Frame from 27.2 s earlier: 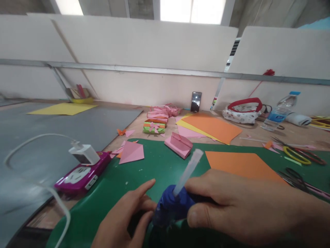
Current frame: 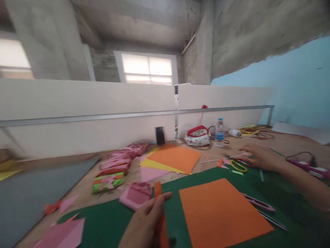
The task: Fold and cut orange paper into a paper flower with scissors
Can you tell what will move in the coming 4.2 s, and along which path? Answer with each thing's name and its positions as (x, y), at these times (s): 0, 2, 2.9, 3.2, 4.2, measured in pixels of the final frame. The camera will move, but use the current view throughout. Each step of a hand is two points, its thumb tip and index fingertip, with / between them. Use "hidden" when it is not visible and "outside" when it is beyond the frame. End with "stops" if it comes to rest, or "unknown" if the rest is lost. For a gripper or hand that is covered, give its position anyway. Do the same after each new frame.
folded orange paper strip: (161, 217) hidden (167, 196) (166, 202) (168, 205)
pink folded paper purse: (136, 196) (144, 188) (151, 192) (150, 192) (154, 196)
left hand: (164, 194)/(169, 197) (145, 200)/(148, 187) (152, 205)/(156, 190) (150, 206)/(156, 191) (151, 211)/(160, 194)
right hand: (238, 150)/(236, 155) (191, 157)/(189, 159) (175, 198)/(175, 201) (175, 202)/(174, 205) (177, 203)/(176, 207)

